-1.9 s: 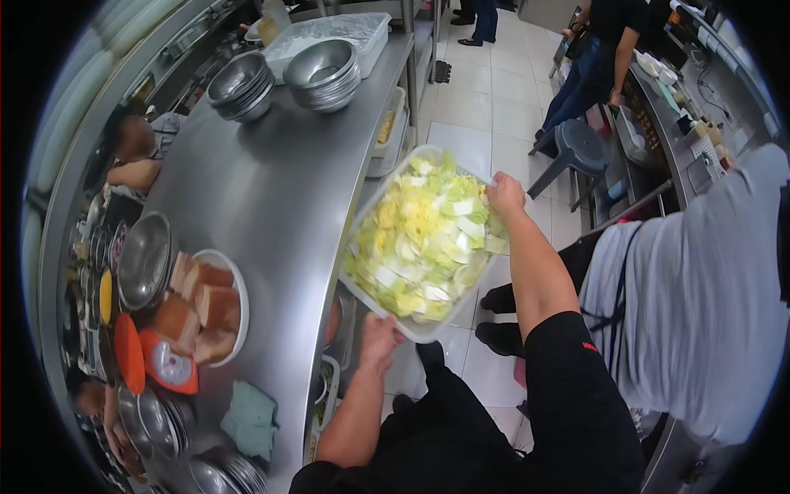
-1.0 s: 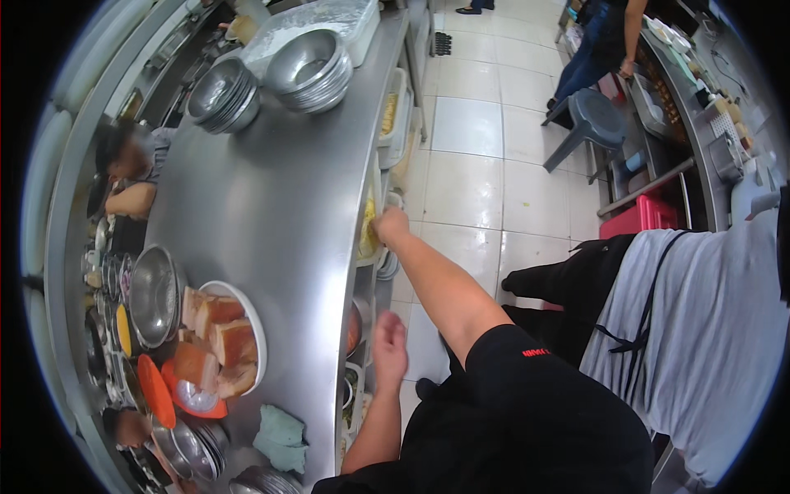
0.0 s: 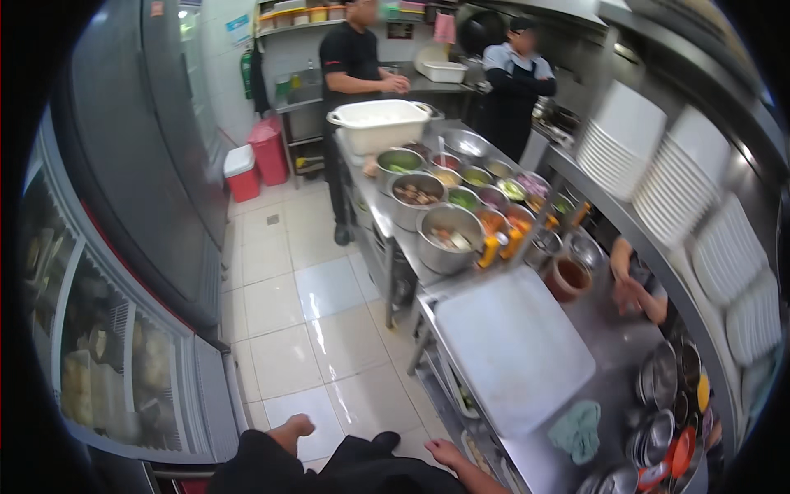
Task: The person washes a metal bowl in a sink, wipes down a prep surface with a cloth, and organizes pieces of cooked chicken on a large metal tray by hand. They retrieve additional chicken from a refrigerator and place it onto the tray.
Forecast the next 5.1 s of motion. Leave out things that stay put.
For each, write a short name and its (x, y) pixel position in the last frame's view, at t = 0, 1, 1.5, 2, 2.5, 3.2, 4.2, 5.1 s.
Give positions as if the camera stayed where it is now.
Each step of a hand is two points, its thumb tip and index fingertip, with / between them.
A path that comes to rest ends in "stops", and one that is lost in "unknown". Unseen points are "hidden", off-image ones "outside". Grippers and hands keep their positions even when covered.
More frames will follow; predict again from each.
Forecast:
yellow-handled knife: hidden hidden (349, 88) (349, 88) (349, 88) (351, 84) (302, 103) (311, 97)
left hand: (315, 429)/(310, 428) (246, 338)/(246, 347) (249, 182)/(248, 186) (237, 201)/(236, 207) (261, 108)/(261, 109) (353, 94)/(353, 94) (294, 95)/(293, 97) (304, 90)/(303, 91)
right hand: (422, 445)/(427, 447) (278, 210)/(282, 219) (286, 157)/(288, 164) (283, 131)/(284, 135) (310, 107)/(315, 109) (313, 113)/(319, 109) (301, 87)/(306, 87) (315, 96)/(311, 99)

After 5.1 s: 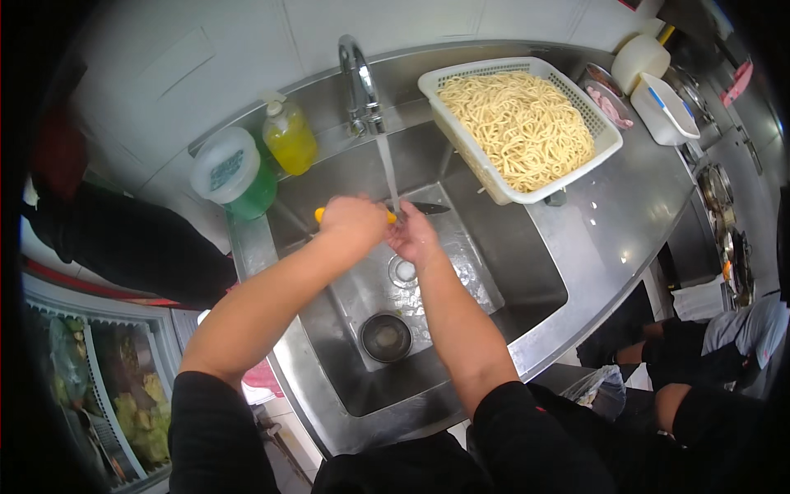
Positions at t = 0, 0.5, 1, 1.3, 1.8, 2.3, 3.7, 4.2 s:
yellow-handled knife: (393, 214) (346, 244) (389, 216) (348, 197) (292, 208) (295, 232) (262, 227) (355, 325)
small metal bowl: (385, 337) (385, 337) (374, 326) (392, 259) (383, 232) (407, 238) (454, 301) (496, 483)
left hand: (372, 230)/(364, 220) (300, 262)/(295, 265) (366, 223)/(367, 232) (326, 219)/(318, 208) (275, 230)/(266, 224) (278, 251)/(266, 243) (225, 236)/(238, 219) (278, 385)/(341, 364)
right hand: (403, 195)/(387, 206) (393, 286)/(407, 290) (390, 315)/(395, 312) (415, 253)/(416, 250) (398, 196)/(394, 187) (411, 196)/(406, 197) (463, 265)/(466, 261) (486, 432)/(493, 418)

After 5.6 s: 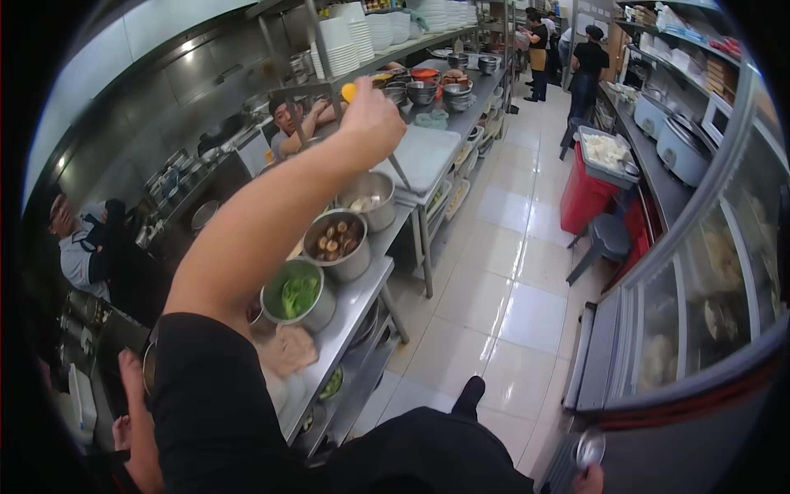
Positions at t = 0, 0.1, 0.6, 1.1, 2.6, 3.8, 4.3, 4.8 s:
yellow-handled knife: (388, 148) (410, 151) (392, 161) (401, 189) stops
small metal bowl: (590, 450) (588, 442) (566, 242) (510, 169) (458, 90) stops
green cleaning cloth: (432, 120) (432, 120) (432, 120) (432, 120) (414, 115) hidden (422, 114) (486, 129)
left hand: (378, 139)/(377, 138) (404, 134)/(399, 133) (401, 163)/(397, 163) (386, 200)/(377, 205) (414, 120)/(407, 116) (372, 133)/(362, 135) (429, 120)/(425, 119) (486, 139)/(485, 135)
right hand: (588, 457)/(585, 458) (585, 453)/(583, 455) (575, 258)/(576, 260) (522, 184)/(523, 185) (474, 127)/(473, 122) (470, 132)/(470, 124) (471, 129)/(469, 123) (482, 115)/(480, 119)

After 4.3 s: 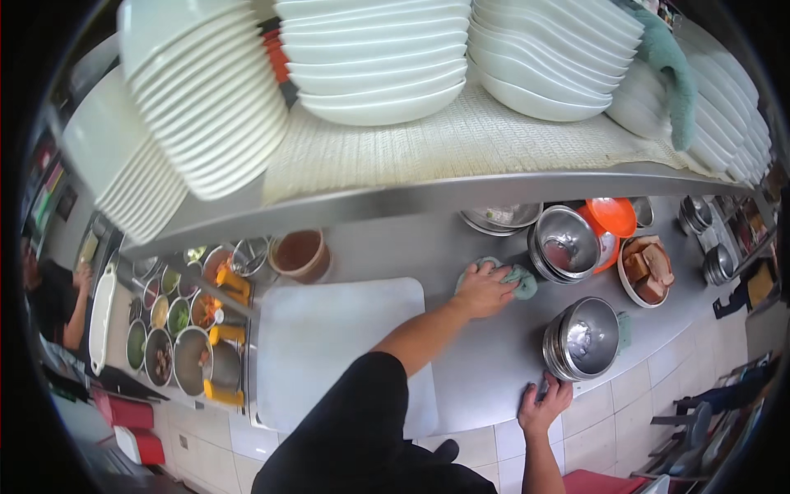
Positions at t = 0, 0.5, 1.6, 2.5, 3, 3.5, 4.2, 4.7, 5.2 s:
green cleaning cloth: (506, 280) (521, 431) (499, 373) (450, 339) (466, 346) (480, 402) (448, 228) (461, 345) (469, 377)
left hand: (509, 299)/(514, 283) (506, 437)/(521, 426) (478, 390)/(495, 383) (460, 380)/(465, 332) (481, 387)/(484, 376) (501, 409)/(501, 397) (424, 278)/(413, 237) (470, 405)/(471, 385) (435, 351)/(431, 344)
right hand: (532, 388)/(547, 375) (579, 386)/(571, 384) (552, 448)/(553, 443) (501, 431)/(504, 416) (533, 443)/(533, 430) (514, 426)/(526, 398) (488, 245)/(491, 214) (477, 391)/(477, 373) (482, 353)/(491, 318)

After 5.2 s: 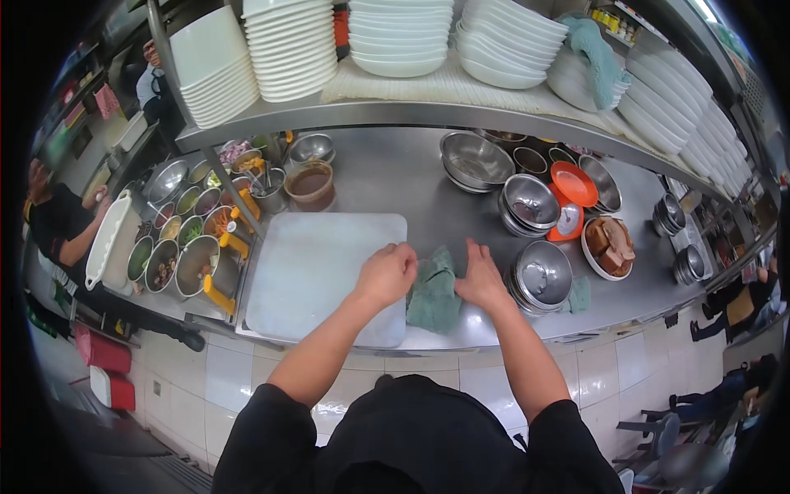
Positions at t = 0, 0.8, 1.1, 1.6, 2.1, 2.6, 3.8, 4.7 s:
white perforated plastic basket: hidden hidden hidden hidden hidden (309, 358) (320, 296) (320, 296)
pile of battered chicken pieces: hidden hidden hidden hidden hidden (306, 374) (321, 307) (326, 309)
left hand: (412, 263)/(409, 259) (406, 266)/(399, 244) (289, 137)/(305, 121) (212, 58)/(252, 46) unknown
right hand: (451, 280)/(462, 253) (439, 273)/(446, 229) unknown

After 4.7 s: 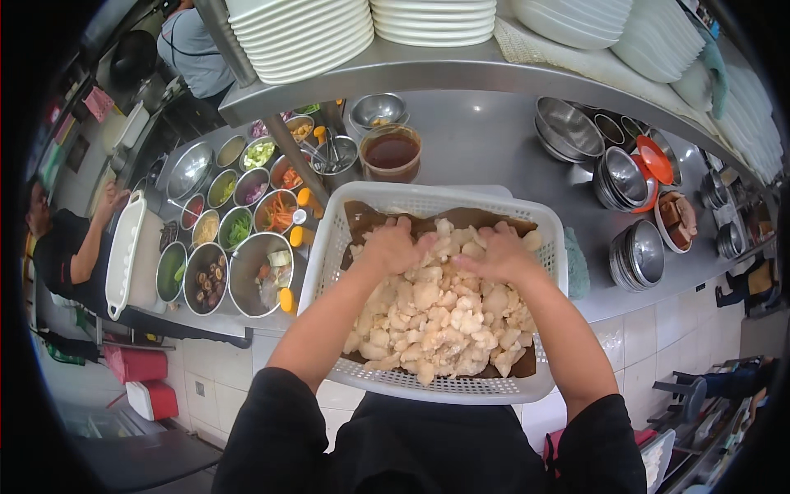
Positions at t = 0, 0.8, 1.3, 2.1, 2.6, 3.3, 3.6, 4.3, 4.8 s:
pile of battered chicken pieces: (438, 303) (435, 307) (439, 309) (423, 313) (421, 312) (432, 311) (446, 308) (442, 309) (435, 304)
left hand: (429, 234)/(401, 226) (452, 228)/(450, 245) (391, 365)/(413, 326) (364, 349)/(360, 322) (368, 351)/(362, 324) (413, 289)/(404, 243) (441, 274)/(416, 244) (426, 338)/(408, 280) (427, 347)/(435, 285)
right hand: (457, 262)/(485, 232) (453, 250)/(466, 251) (473, 360)/(464, 327) (402, 223)/(408, 214) (439, 228)/(444, 208) (469, 272)/(507, 256) (483, 263)/(501, 250) (458, 285)/(464, 260) (465, 328)/(461, 274)

